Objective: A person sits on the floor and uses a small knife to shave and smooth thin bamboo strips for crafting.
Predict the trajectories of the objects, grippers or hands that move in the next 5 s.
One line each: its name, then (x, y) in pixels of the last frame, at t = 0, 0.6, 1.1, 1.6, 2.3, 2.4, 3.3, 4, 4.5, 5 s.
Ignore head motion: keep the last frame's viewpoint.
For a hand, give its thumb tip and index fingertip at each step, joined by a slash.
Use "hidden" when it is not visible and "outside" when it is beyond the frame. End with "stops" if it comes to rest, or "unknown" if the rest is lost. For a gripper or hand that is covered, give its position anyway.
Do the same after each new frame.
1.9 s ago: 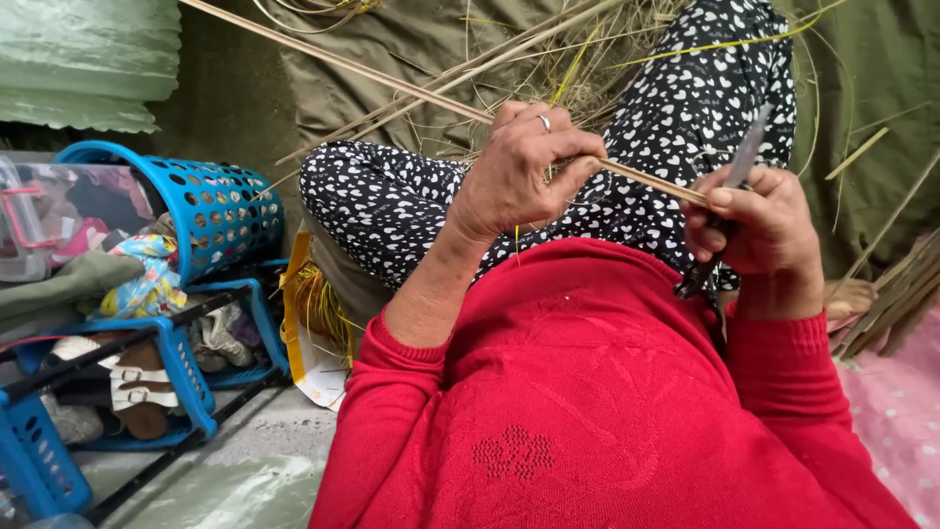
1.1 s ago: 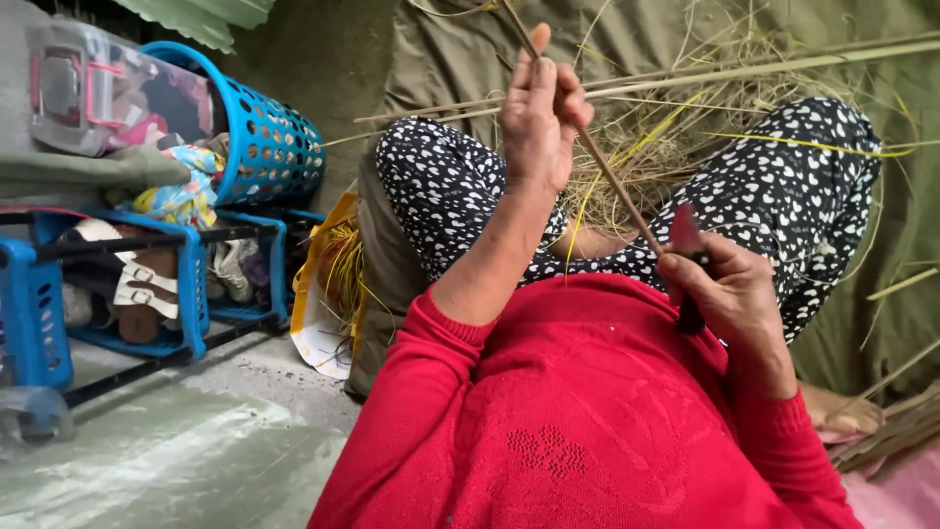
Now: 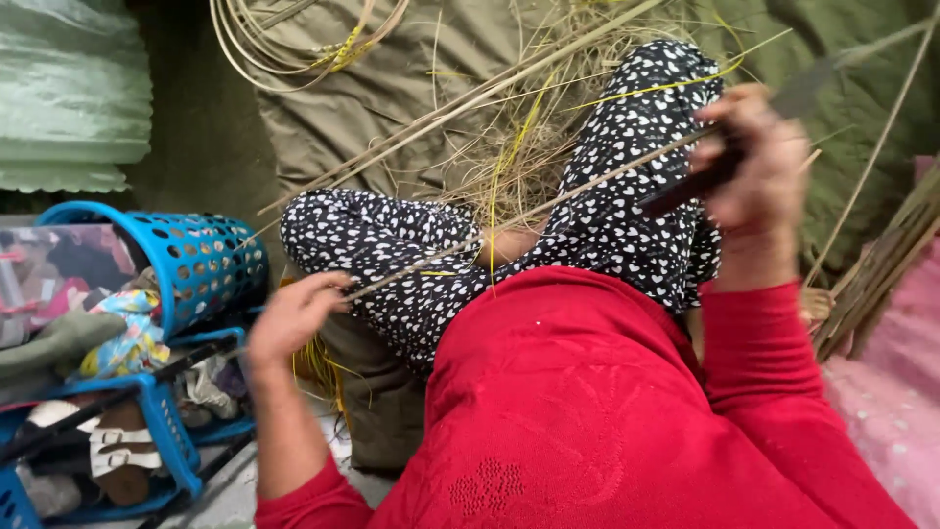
small dark-handled knife: (742, 140) (748, 166) (832, 156) (837, 162) (836, 166) (838, 166) (845, 167) (847, 170) (838, 166) (819, 157)
long bamboo strip: (617, 173) (518, 232) (545, 243) (551, 247) (550, 251) (558, 251) (568, 261) (575, 262) (567, 262) (571, 249)
left hand: (328, 299)/(345, 281) (566, 212)/(572, 212) (572, 241)/(586, 224) (576, 250)/(588, 233) (581, 249)/(588, 231) (585, 254)/(591, 223) (597, 269)/(603, 241) (601, 270)/(608, 247) (592, 266)/(600, 243) (594, 253)/(600, 233)
right hand: (745, 100)/(743, 93) (785, 133)/(759, 138) (828, 156)/(824, 145) (808, 162)/(827, 157) (813, 170)/(827, 161) (805, 169)/(823, 169) (827, 154)/(829, 152) (830, 157)/(839, 165) (809, 150)/(816, 158) (803, 153)/(794, 159)

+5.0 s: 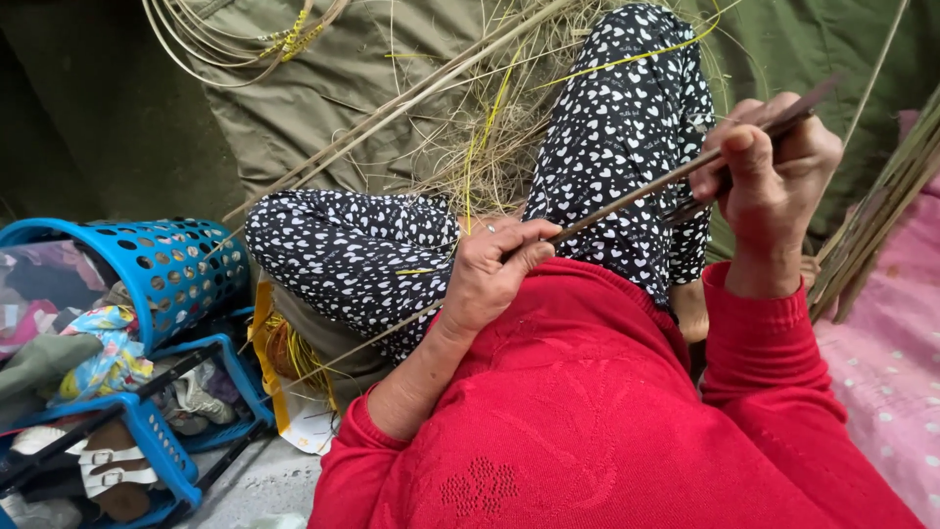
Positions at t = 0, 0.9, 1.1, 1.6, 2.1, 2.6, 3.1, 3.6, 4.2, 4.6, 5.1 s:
small dark-handled knife: (764, 140) (627, 183) (695, 117) (615, 149) (570, 168) (667, 156) (735, 188) (572, 227) (623, 154) (548, 206) (617, 157)
long bamboo strip: (529, 253) (572, 191) (559, 190) (552, 183) (531, 186) (567, 212) (601, 247) (556, 227) (563, 191) (553, 196) (570, 186)
thin split bamboo sliver: hidden hidden hidden hidden hidden hidden hidden (704, 132) (714, 70) (677, 106) (716, 58)
left hand: (554, 253)/(558, 232) (542, 216)/(552, 197) (515, 230)/(526, 210) (513, 218)/(523, 204) (512, 206)/(522, 192) (518, 253)/(541, 245) (535, 287)/(543, 263) (529, 261)/(534, 229) (495, 258)/(501, 232) (515, 240)/(523, 209) (480, 273)/(495, 248)
right hand: (747, 137)/(741, 142) (602, 159)/(605, 179) (692, 74)/(682, 101) (574, 137)/(594, 163) (531, 166)/(557, 181) (649, 137)/(648, 134) (708, 199)/(729, 194) (539, 242)/(549, 248) (600, 147)/(602, 185) (526, 219)/(538, 231) (597, 156)/(600, 172)

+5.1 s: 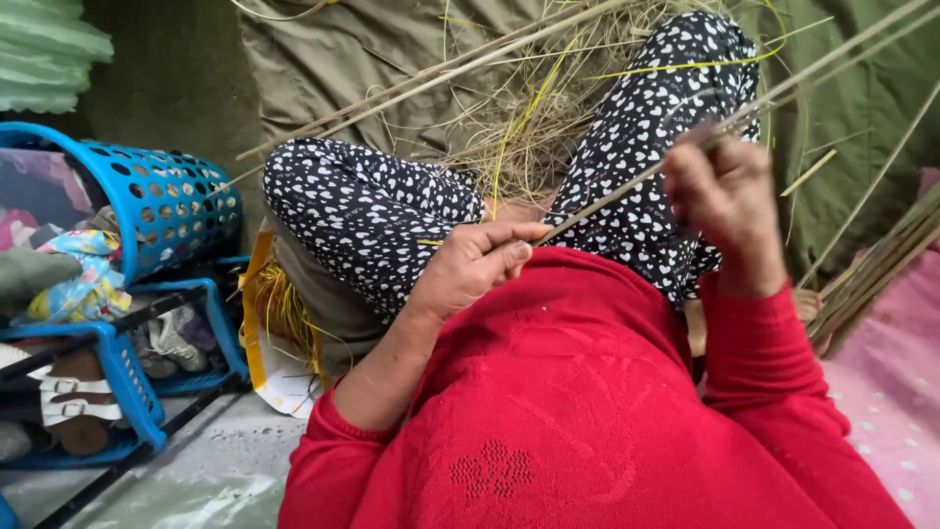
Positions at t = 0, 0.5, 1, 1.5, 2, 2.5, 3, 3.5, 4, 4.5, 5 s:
small dark-handled knife: (695, 159) (595, 201) (591, 173) (583, 178) (578, 166) (543, 188) (498, 200) (504, 202) (469, 210) (662, 133) (583, 153)
long bamboo strip: (639, 179) (630, 175) (627, 140) (632, 137) (615, 128) (561, 133) (572, 130) (610, 107) (602, 82) (558, 100) (558, 100)
thin split bamboo sliver: (837, 71) (772, 117) (735, 72) (738, 71) (708, 76) (618, 103) (625, 104) (670, 114) (647, 103) (495, 159) (632, 125)
left hand: (525, 253)/(545, 230) (564, 221)/(581, 192) (525, 228)/(542, 202) (526, 221)/(539, 195) (488, 244)/(498, 220) (441, 250)/(440, 236) (453, 229)/(457, 217) (463, 216)/(466, 208) (402, 248)/(403, 204) (179, 286)/(188, 271) (294, 192)/(355, 209)
right hand: (674, 154)/(671, 171) (568, 218)/(592, 237) (565, 178)/(586, 218) (554, 185)/(577, 218) (555, 168)/(574, 219) (504, 174)/(533, 214) (468, 207)/(504, 243) (477, 209)/(495, 239) (443, 209)/(466, 247) (668, 58)/(648, 115) (563, 133)/(559, 143)

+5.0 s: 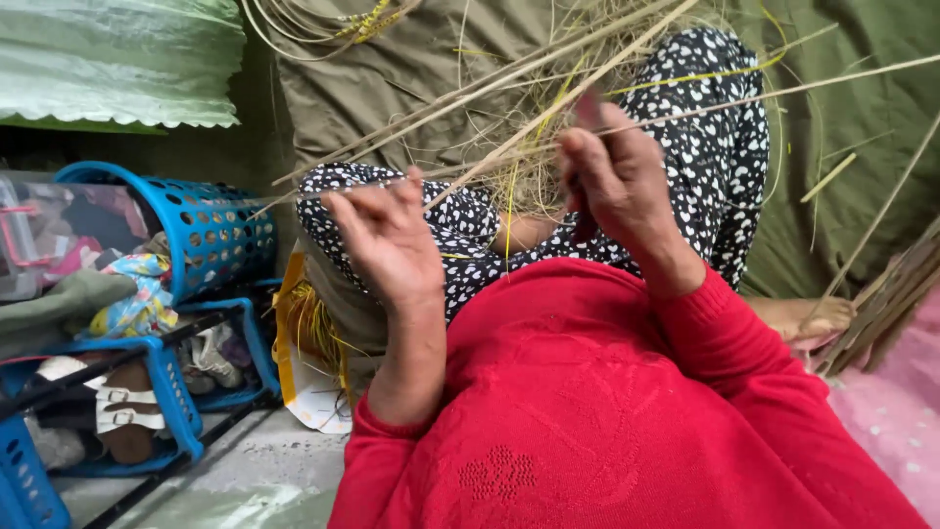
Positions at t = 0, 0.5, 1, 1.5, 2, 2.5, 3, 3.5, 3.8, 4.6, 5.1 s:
small dark-handled knife: (587, 154) (474, 276) (480, 278) (733, 156) (727, 162) (704, 148) (659, 163) (641, 132) (563, 199) (608, 208) (665, 178)
long bamboo strip: (558, 106) (558, 106) (558, 106) (558, 106) (559, 109) (573, 96) (590, 101) (549, 146) (561, 138) (569, 180) (571, 192)
thin split bamboo sliver: (632, 125) (422, 178) (427, 207) (667, 94) (652, 64) hidden hidden hidden hidden hidden hidden
left hand: (321, 203)/(375, 216) (375, 104)/(430, 89) (347, 111)/(382, 109) (548, 199)/(560, 172) (567, 127)/(556, 100) (552, 113)/(548, 92) (480, 171)/(483, 169) (384, 268)/(387, 263) (474, 206)/(491, 185) (482, 258)/(500, 237) (451, 283)/(465, 268)
right hand: (566, 136)/(564, 147) (475, 292)/(479, 294) (489, 290)/(507, 300) (775, 100)/(742, 135) (756, 111)/(735, 142) (741, 112)/(733, 71) (664, 130)/(656, 132) (643, 91)/(621, 67) (554, 169)/(538, 147) (602, 187)/(577, 168) (661, 166)/(642, 153)

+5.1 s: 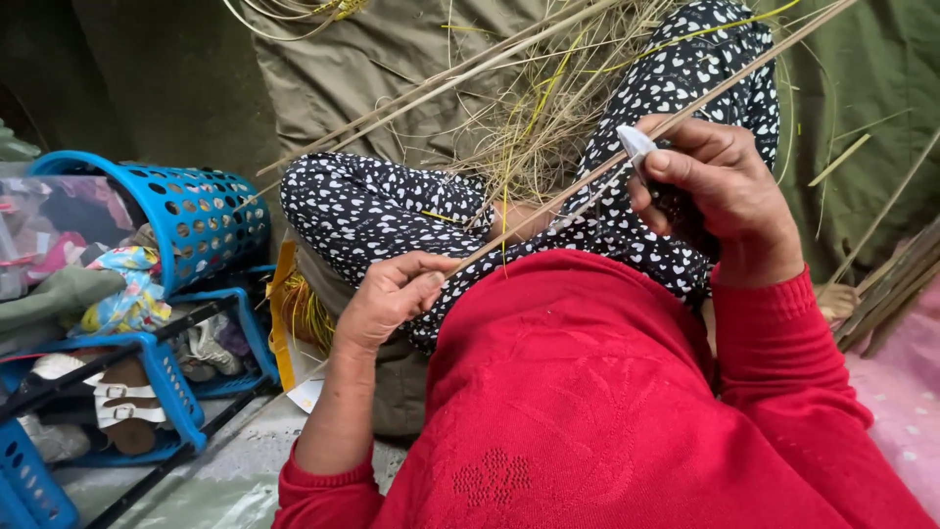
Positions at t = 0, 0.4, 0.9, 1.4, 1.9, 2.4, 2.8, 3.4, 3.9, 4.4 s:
small dark-handled knife: (658, 173) (713, 141) (775, 95) (716, 122) (550, 203) (658, 137) (747, 92) (838, 66) (528, 215) (615, 155)
long bamboo strip: (551, 203) (537, 206) (514, 195) (419, 171) (513, 201) (520, 205) (500, 214) (412, 188) (484, 194) (483, 223)
left hand: (439, 282)/(453, 265) (414, 289)/(427, 272) (381, 281)/(390, 264) (361, 254)/(366, 239) (483, 229)/(500, 223) (436, 282)/(453, 257) (389, 300)/(405, 283) (324, 288)/(336, 269) (471, 214)/(482, 199) (445, 265)/(450, 245)
right hand: (654, 161)/(634, 147) (714, 123)/(690, 94) (773, 54)/(751, 31) (701, 89)/(694, 102) (552, 189)/(537, 194) (655, 118)/(633, 93) (741, 50)/(721, 38) outside (513, 193)/(494, 182) (604, 119)/(599, 129)

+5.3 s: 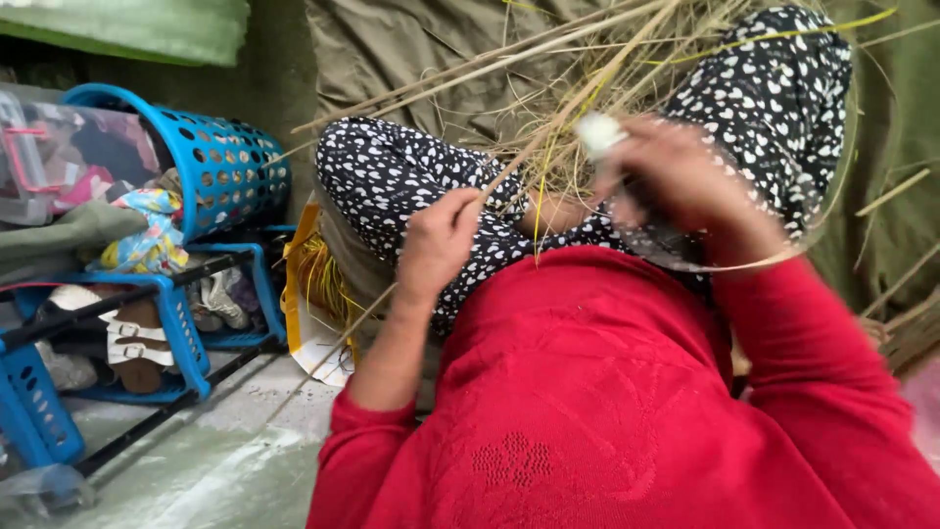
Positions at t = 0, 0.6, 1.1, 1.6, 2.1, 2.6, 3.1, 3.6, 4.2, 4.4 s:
small dark-handled knife: (620, 169) (631, 168) (782, 91) (582, 199) (620, 197) (789, 114) (604, 194) (699, 173) (877, 111) (776, 120)
long bamboo strip: (492, 187) (529, 187) (489, 204) (520, 193) (539, 211) (550, 208) (549, 196) (561, 209) (487, 218) (487, 195)
left hand: (475, 204)/(483, 196) (483, 225)/(487, 217) (408, 256)/(413, 247) (482, 230)/(503, 202) (484, 248)/(507, 224) (430, 284)/(452, 264) (511, 218)/(529, 199) (488, 251)/(508, 236) (452, 239)/(466, 222) (463, 214)/(475, 199)
right hand: (601, 164)/(601, 134) (622, 131)/(611, 132) (788, 24)/(767, 24) (581, 189)/(556, 156) (618, 171)/(591, 159) (796, 82)/(768, 70) (594, 188)/(572, 161) (701, 151)/(674, 148) (898, 26)/(884, 48) (768, 81)/(755, 114)

